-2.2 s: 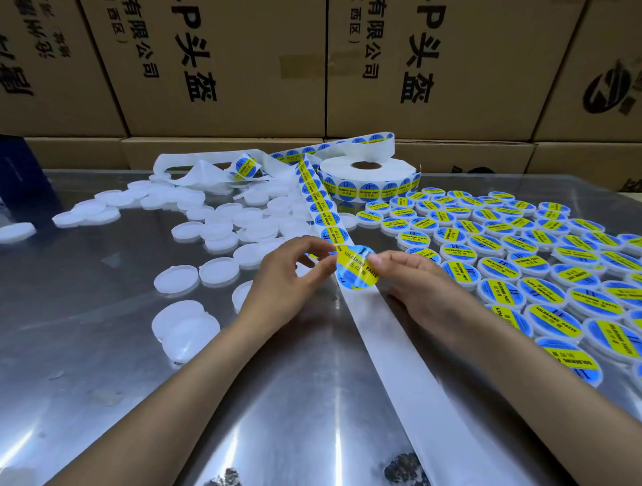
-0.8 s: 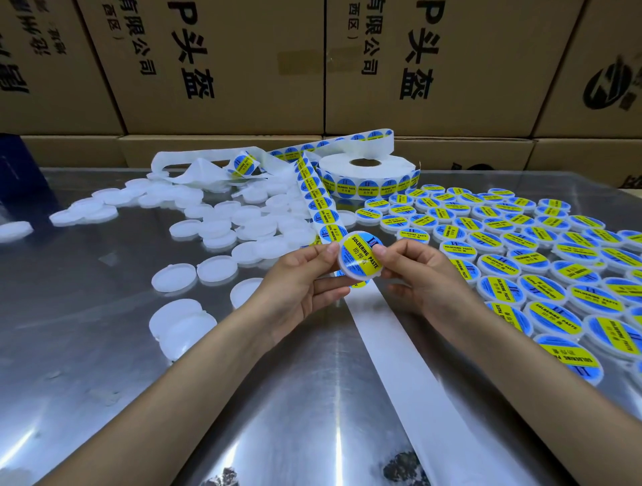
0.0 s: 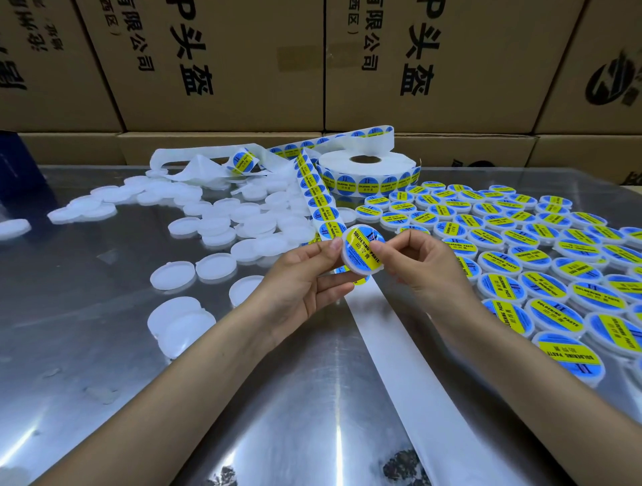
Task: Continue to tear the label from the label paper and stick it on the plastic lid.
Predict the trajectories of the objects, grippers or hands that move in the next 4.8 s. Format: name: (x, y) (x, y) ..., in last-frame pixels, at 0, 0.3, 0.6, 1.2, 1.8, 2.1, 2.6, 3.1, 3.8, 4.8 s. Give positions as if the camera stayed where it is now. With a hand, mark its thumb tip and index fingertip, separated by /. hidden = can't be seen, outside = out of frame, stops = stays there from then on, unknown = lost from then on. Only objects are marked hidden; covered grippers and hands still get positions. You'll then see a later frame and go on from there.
white plastic lid: (363, 251) (363, 249) (364, 250) (391, 249) (377, 256) (351, 260) (361, 272) (402, 263) hidden (429, 266)
white plastic lid: (246, 292) (246, 292) (246, 292) (246, 292) (246, 292) (246, 292) (246, 292) (244, 291) (278, 287) hidden
round blue and yellow label: (363, 248) (363, 247) (364, 248) (391, 248) (377, 255) (351, 259) (361, 270) (402, 262) hidden (429, 264)
left hand: (341, 241)/(361, 243) (342, 243)/(360, 241) (344, 243)/(360, 244) (360, 244)/(385, 248) (376, 260)/(368, 240) (336, 232)/(359, 234) (385, 273)/(377, 249) (343, 295)/(305, 256) (371, 309)/(351, 272) (342, 278)/(328, 283)
right hand: (370, 242)/(381, 256) (370, 239)/(383, 251) (375, 238)/(403, 223) (382, 229)/(357, 254) (393, 225)/(341, 261) (357, 240)/(338, 282) (369, 241)/(375, 304) (410, 230)/(422, 274) (369, 259)/(382, 286) (361, 291)/(357, 267)

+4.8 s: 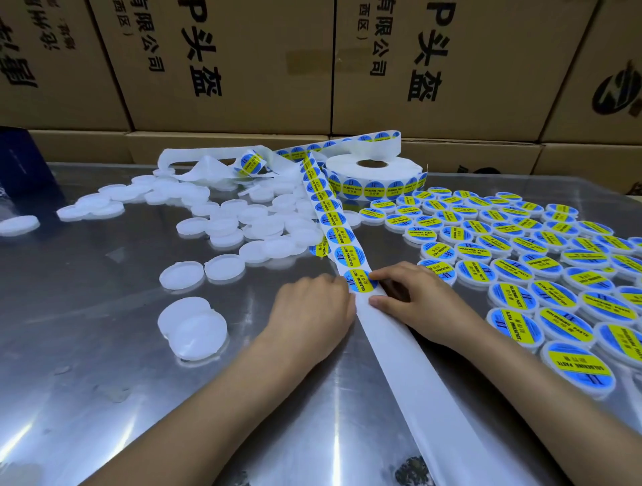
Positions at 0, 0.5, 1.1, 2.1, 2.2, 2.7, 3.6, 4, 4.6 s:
white plastic lid: hidden hidden hidden hidden (312, 299) (312, 293) (312, 283) (349, 267) (363, 270)
round blue and yellow label: (360, 281) (360, 281) (368, 290) (358, 261) (353, 240) (372, 279) (380, 257) (369, 265) (366, 268)
left hand: (352, 282)/(336, 287) (315, 271)/(305, 266) (368, 289)/(364, 284) (352, 259)/(360, 257) (346, 243)/(350, 241) (364, 276)/(361, 245) (336, 289)/(310, 262) (360, 290)/(352, 230) (382, 294)/(365, 226)
right hand: (369, 296)/(365, 271) (367, 295)/(361, 266) (364, 294)/(364, 285) (369, 298)/(371, 267) (370, 299)/(372, 262) (376, 251)/(364, 287) (386, 246)/(384, 256) (374, 256)/(373, 266) (371, 259)/(369, 268)

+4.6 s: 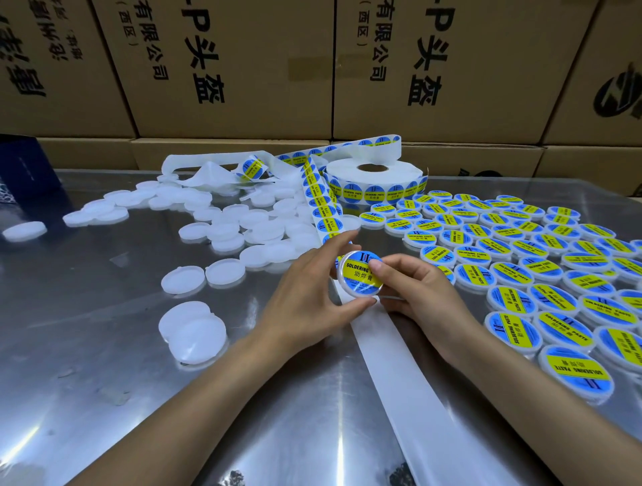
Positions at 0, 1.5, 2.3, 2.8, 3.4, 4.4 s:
white plastic lid: (359, 275) (385, 276) (396, 292) (390, 284) hidden (425, 269)
white plastic lid: hidden hidden hidden (302, 268) (315, 289) hidden
round blue and yellow label: (362, 273) (385, 275) (396, 291) (390, 283) hidden (425, 268)
round blue and yellow label: (344, 261) (344, 261) (344, 261) (344, 261) (344, 261) (355, 287)
left hand: (378, 298)/(362, 231) (406, 301)/(380, 230) (324, 280)/(296, 240) (303, 272)/(295, 273) (318, 256)/(313, 268) (365, 308)/(358, 281)
right hand: (368, 263)/(365, 272) (400, 230)/(359, 262) (392, 262)/(391, 271) (382, 287)/(378, 276) (366, 289)/(369, 259) (359, 300)/(353, 276)

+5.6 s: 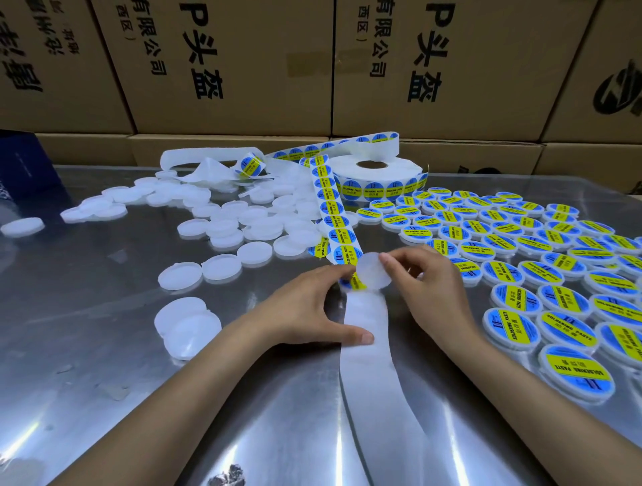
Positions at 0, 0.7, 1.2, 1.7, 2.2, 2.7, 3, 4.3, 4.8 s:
white plastic lid: hidden (296, 301) (316, 294) (336, 276) (353, 274) (355, 272) (355, 272) (386, 279) (388, 267)
round blue and yellow label: (372, 271) (376, 255) (369, 260) (362, 257) (356, 271) (356, 270) (356, 269) (386, 278) (389, 266)
left hand: (369, 336)/(362, 269) (335, 320)/(312, 285) (330, 308)/(333, 269) (359, 292)/(346, 221) (374, 296)/(354, 211) (380, 296)/(346, 200) (382, 294)/(344, 197) (401, 300)/(397, 247) (376, 285)/(384, 286)
right hand: (383, 254)/(382, 263) (382, 246)/(380, 249) (377, 255)/(380, 247) (372, 255)/(368, 263) (365, 263)/(365, 274) (366, 263)/(370, 274) (364, 261)/(372, 272) (392, 233)/(362, 256) (404, 232)/(374, 267)

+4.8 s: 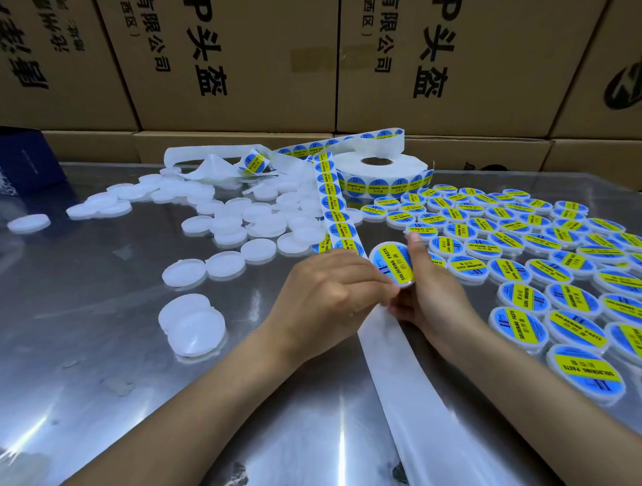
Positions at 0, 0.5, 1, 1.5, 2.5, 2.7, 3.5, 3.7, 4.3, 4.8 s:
label backing strip: (380, 326) (380, 326) (380, 326) (380, 326) (368, 323) (366, 322) (369, 315) (368, 310) (378, 309) (378, 309)
white plastic lid: (392, 265) (403, 276) (406, 275) (415, 268) (419, 264) (419, 264) (419, 264) (419, 264) (419, 264) hidden
white plastic lid: (197, 332) (197, 332) (233, 287) (290, 282) hidden hidden hidden (318, 300) (318, 300) (323, 295)
white plastic lid: (183, 310) (183, 310) (208, 289) (226, 288) (272, 286) stops
round blue and yellow label: (393, 264) (403, 274) (406, 272) (415, 266) (419, 263) (419, 263) (419, 263) (419, 263) (419, 263) hidden
round blue and yellow label: (356, 272) (356, 272) (356, 272) (356, 272) (363, 293) (364, 291) (367, 285) (348, 242) (376, 279) (382, 265)
left hand: (380, 283)/(388, 283) (315, 292)/(269, 258) (335, 286)/(307, 266) (315, 279)/(285, 257) (370, 306)/(361, 281) (369, 296)/(362, 285) (358, 277)/(361, 278) (332, 242)/(340, 244) (359, 267)/(354, 231) (365, 310)/(315, 288)
right hand: (409, 229)/(378, 264) (397, 270)/(408, 254) (406, 268)/(408, 252) (408, 275)/(405, 265) (364, 307)/(354, 278) (365, 299)/(355, 282) (369, 299)/(371, 259) (372, 299)/(377, 252) (367, 266)/(343, 281) (387, 251)/(370, 260)

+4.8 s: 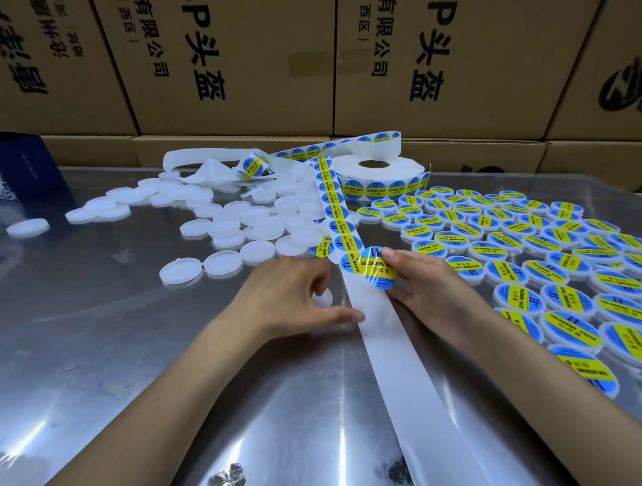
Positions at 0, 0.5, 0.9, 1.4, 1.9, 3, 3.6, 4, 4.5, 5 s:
white plastic lid: (320, 298) (342, 279) (359, 265) (367, 267) (369, 267) (388, 281) (386, 271) (377, 273) (390, 285) (396, 274)
round blue and yellow label: (378, 268) (382, 254) (373, 256) (369, 265) (369, 265) (389, 280) (386, 270) (377, 271) (390, 284) (397, 273)
left hand: (361, 312)/(312, 290) (344, 258)/(333, 273) (341, 246)/(359, 249) (348, 249)/(367, 252) (350, 250)/(369, 252) (391, 268)/(388, 271) (387, 287)/(390, 257) (356, 272)/(361, 258) (341, 296)/(315, 269) (372, 312)/(358, 278)
right hand: (382, 254)/(366, 263) (394, 247)/(382, 250) (386, 245)/(367, 247) (381, 252)/(380, 262) (369, 253)/(376, 259) (396, 227)/(390, 273) (393, 236)/(378, 273) (369, 261)/(373, 270) (382, 272)/(381, 276) (383, 279)/(378, 259)

